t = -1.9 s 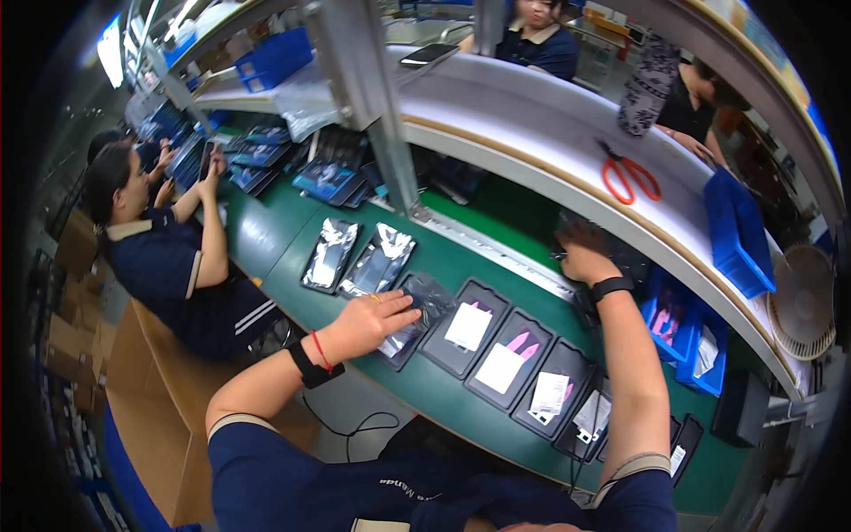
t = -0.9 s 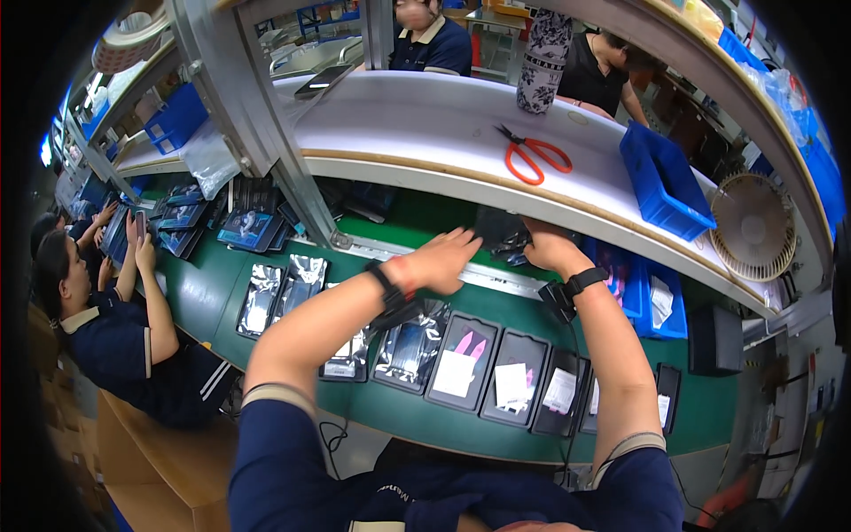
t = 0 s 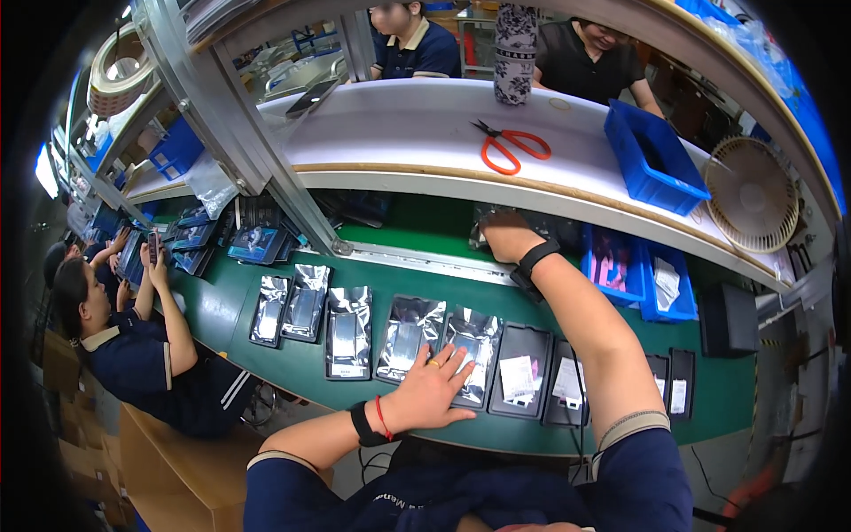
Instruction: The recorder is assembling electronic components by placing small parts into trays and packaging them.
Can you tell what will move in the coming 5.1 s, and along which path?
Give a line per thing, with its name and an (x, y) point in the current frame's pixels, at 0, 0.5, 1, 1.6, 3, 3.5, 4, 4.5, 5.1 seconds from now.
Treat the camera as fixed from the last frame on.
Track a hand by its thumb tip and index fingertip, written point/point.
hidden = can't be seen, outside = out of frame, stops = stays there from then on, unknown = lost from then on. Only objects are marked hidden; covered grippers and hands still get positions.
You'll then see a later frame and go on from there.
silver anti-static bag: (471, 348) (455, 365) stops
silver anti-static bag: (492, 229) (518, 371) (509, 373) stops
silver anti-static bag: hidden hidden (503, 236) (492, 231) (578, 368) (537, 358) stops
silver anti-static bag: hidden hidden hidden hidden hidden (487, 233) (664, 355) (641, 386) (648, 390)
silver anti-static bag: hidden hidden hidden hidden hidden hidden (519, 228) (517, 222) (717, 382)
left hand: (463, 407)/(469, 366) (477, 301)/(480, 273) (486, 253)/(497, 226) (481, 243)/(489, 225) (575, 425)/(586, 383) (544, 415)/(552, 369) (490, 263)/(511, 228) (483, 232)/(494, 215) (596, 425)/(622, 405)
right hand: (497, 242)/(487, 234) (519, 410)/(515, 384) (530, 263)/(520, 231) (504, 248)/(495, 221) (558, 300)/(545, 276) (503, 247)/(501, 243) (699, 345)/(691, 338) (668, 402)/(660, 398) (697, 374)/(699, 372)

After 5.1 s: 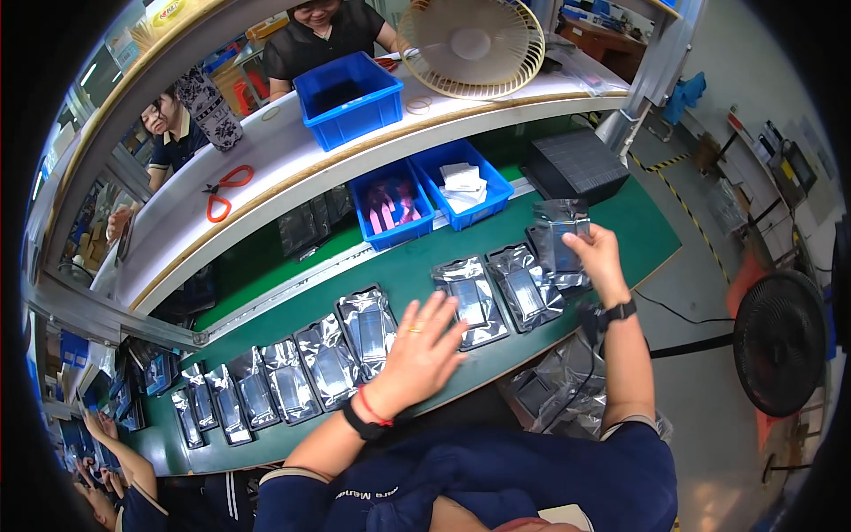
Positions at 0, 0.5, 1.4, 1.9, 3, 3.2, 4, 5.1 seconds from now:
silver anti-static bag: (229, 404) (229, 404) (185, 417) (181, 422) (159, 447) stops
silver anti-static bag: (255, 388) (255, 388) (198, 417) (162, 427) (173, 440) stops
silver anti-static bag: (289, 382) (289, 382) (289, 382) (193, 420) (209, 421) stops
silver anti-static bag: (328, 362) (328, 362) (328, 362) (218, 412) (230, 401) stops
silver anti-static bag: (370, 332) (370, 332) (292, 372) (267, 384) (259, 394) stops
silver anti-static bag: (469, 301) (469, 301) (343, 357) (296, 380) (260, 392) (260, 392) (260, 392) hidden
silver anti-static bag: (525, 286) (525, 286) (404, 333) (363, 357) (298, 377) stops
silver anti-static bag: (564, 239) (548, 253) (406, 321) (378, 336) (330, 347) stops
stack of black trays: hidden hidden hidden hidden hidden (537, 201) (460, 266) (499, 289)
left hand: (458, 357)/(467, 325) (287, 370)/(258, 366) (203, 422)/(179, 428) (191, 429)/(176, 441) (535, 247)/(518, 244) (551, 208)/(536, 223) (481, 304)/(460, 285) (427, 309)/(414, 319)
right hand: (560, 240)/(562, 236) (561, 255)/(578, 250) (439, 299)/(453, 288) (409, 317)/(421, 302) (555, 195)/(554, 183) (560, 200)/(559, 189) (500, 227)/(504, 223) (522, 274)/(521, 286)

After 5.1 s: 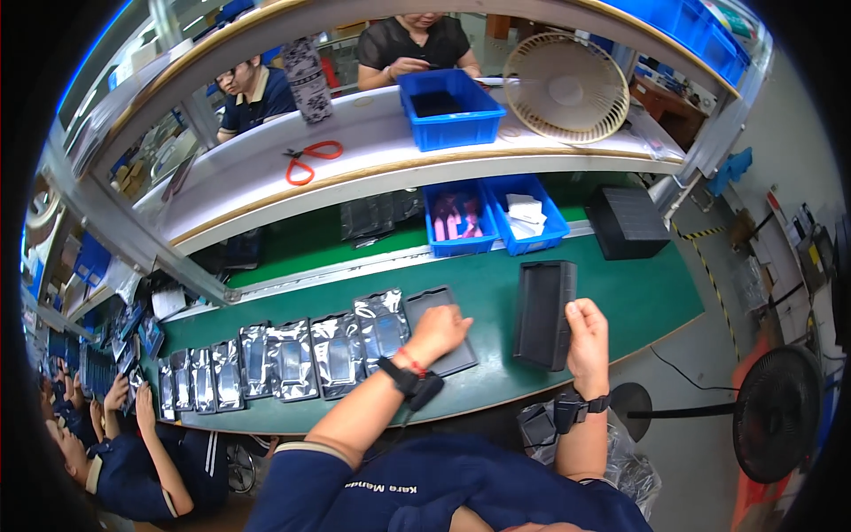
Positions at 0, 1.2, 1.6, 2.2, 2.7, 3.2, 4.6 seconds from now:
stack of black trays: (545, 314) (568, 298) (635, 326) (609, 315) (610, 315) (594, 312) (605, 298)
black plastic tray: (440, 330) (372, 346) stops
black plastic tray: hidden (474, 315) (474, 315) (474, 315) (474, 315) (444, 327) (422, 330)
black plastic tray: hidden hidden (571, 334) (546, 316) (523, 319) (499, 322) (474, 314)
left hand: (469, 321)/(453, 327) (584, 301)/(567, 317) (596, 324)/(579, 330) (552, 352)/(554, 328) unknown
right hand: (569, 304)/(565, 314) (585, 309)/(583, 321) (657, 325)/(650, 336) (636, 314)/(630, 325) (641, 308)/(634, 315) (627, 304)/(619, 309) (627, 314)/(620, 322)

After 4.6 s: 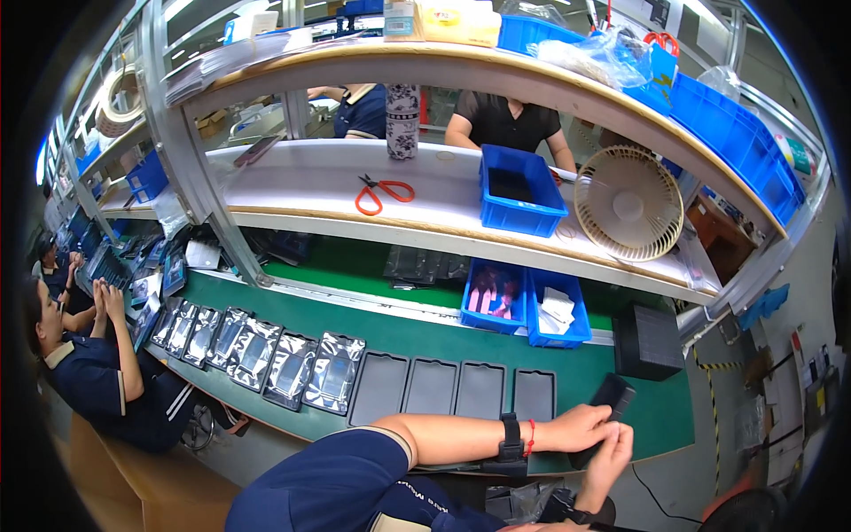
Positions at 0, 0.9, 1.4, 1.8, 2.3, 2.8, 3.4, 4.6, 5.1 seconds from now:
black plastic tray: hidden (574, 395) (556, 413) stops
black plastic tray: hidden (625, 416) (591, 416) stops
stack of black trays: hidden hidden hidden (622, 332) (624, 332) (589, 363) (563, 371) (559, 384) hidden
black plastic tray: hidden hidden hidden hidden hidden hidden (663, 410) (619, 418) (619, 418)
left hand: (614, 428)/(596, 431) (585, 431)/(591, 415) (524, 459)/(549, 438) (632, 365)/(617, 361) (626, 347)/(615, 357) (580, 400)/(579, 378) (564, 392)/(556, 388) (563, 393)/(553, 394) (514, 458)/(539, 419)
right hand: (619, 430)/(610, 436) (630, 433)/(648, 415) (614, 417)/(630, 405) (637, 340)/(653, 330) (633, 340)/(650, 329) (604, 364)/(606, 364) (679, 417)/(665, 424) (680, 409)/(681, 413) (703, 410)/(715, 393)

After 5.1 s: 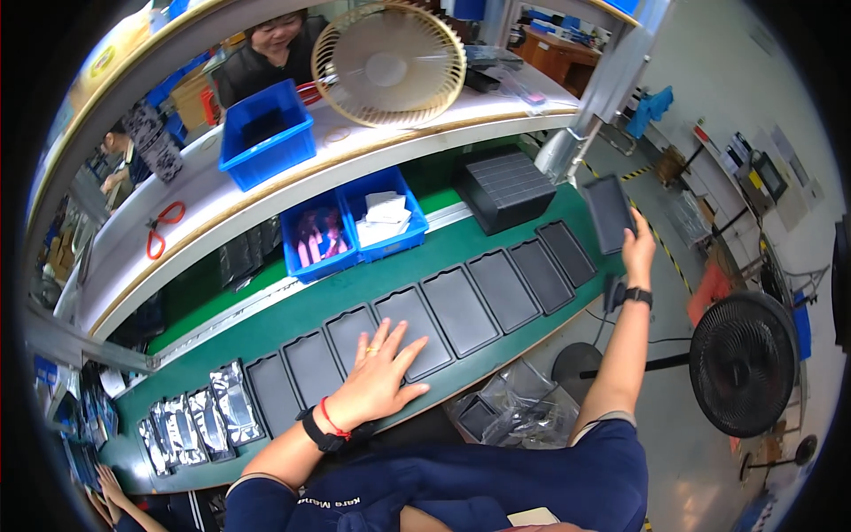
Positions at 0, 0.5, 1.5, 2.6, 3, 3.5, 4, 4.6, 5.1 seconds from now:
black plastic tray: (609, 213) (585, 241) (568, 255) stops
bunch of pink adhesive strips: hidden hidden (337, 238) (224, 442) (236, 412) (277, 380) (328, 352) (399, 320) (416, 308)
pink adhesive strip: hidden hidden hidden hidden (293, 385) (285, 392) (278, 399) stops
pink adhesive strip: hidden hidden hidden hidden hidden hidden (390, 348) (379, 354) (370, 359)
pink adhesive strip: hidden hidden hidden hidden hidden hidden hidden (438, 309) (467, 312)
left hand: (427, 388)/(427, 337) (382, 402)/(377, 361) (297, 440)/(272, 416) (230, 447)/(232, 431) (239, 415)/(244, 400) (289, 384)/(289, 371) (338, 360)/(337, 344) (401, 332)/(403, 319) (431, 316)/(434, 309)
right hand: (625, 234)/(631, 213) (602, 262)/(608, 242) (328, 246)/(323, 227) (235, 387)/(227, 365) (275, 376)/(270, 364) (324, 356)/(329, 339) (366, 342)/(378, 326) (430, 311)/(433, 310) (494, 285)/(496, 285)

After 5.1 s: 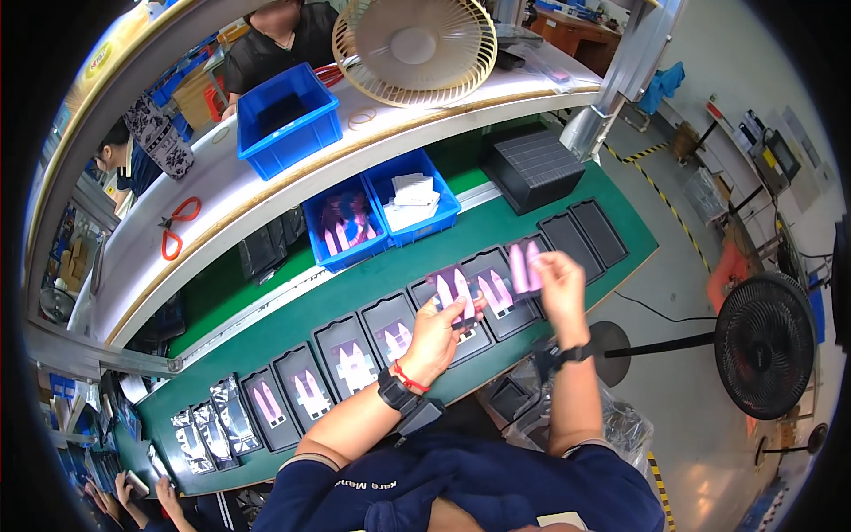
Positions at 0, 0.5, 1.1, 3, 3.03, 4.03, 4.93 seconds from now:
bunch of pink adhesive strips: (452, 293) (453, 289) (375, 245) hidden hidden hidden hidden
pink adhesive strip: (525, 266) (543, 272) stops
pink adhesive strip: hidden hidden (610, 222) (592, 258) stops
bunch of white packets: hidden hidden hidden (426, 185) (427, 182) (301, 386) (272, 418)
white packet: hidden hidden hidden hidden hidden (314, 352) (252, 428)
left hand: (468, 300)/(470, 292) (464, 293)/(468, 287) (386, 255)/(381, 249) (352, 351)/(353, 344) (353, 349)/(354, 342) (302, 385)/(305, 363) (273, 420)/(271, 400)
right hand: (529, 266)/(530, 266) (571, 239)/(571, 238) (611, 215)/(610, 217) (416, 179)/(429, 161) (416, 177)/(429, 159) (319, 341)/(313, 339) (294, 395)/(295, 395)

